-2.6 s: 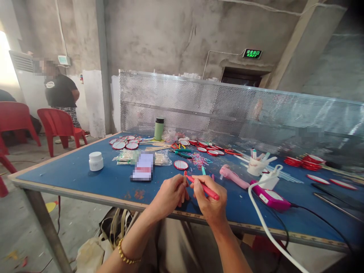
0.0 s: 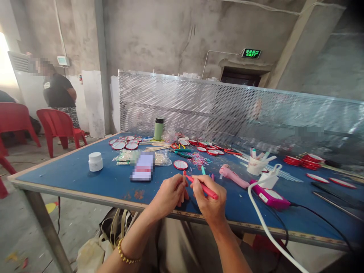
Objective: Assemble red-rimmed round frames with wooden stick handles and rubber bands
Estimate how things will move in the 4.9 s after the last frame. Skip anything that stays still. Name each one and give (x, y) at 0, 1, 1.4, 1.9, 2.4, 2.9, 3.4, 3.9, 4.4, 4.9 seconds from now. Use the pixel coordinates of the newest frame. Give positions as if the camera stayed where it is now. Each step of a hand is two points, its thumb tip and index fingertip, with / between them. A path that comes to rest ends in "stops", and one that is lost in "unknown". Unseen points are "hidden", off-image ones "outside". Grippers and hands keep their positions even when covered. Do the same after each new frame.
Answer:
red marker pen: (202, 187) (201, 188) (202, 188) (201, 188) (205, 187) (203, 188) (202, 188) (204, 189) (213, 182) (208, 149)
right hand: (197, 179)/(191, 181) (195, 180)/(189, 181) (196, 180)/(190, 181) (194, 181)/(189, 181) (199, 179)/(194, 178) (198, 181)/(192, 181) (196, 181)/(190, 182) (198, 181)/(192, 180) (207, 175)/(200, 172) (197, 150)/(193, 148)

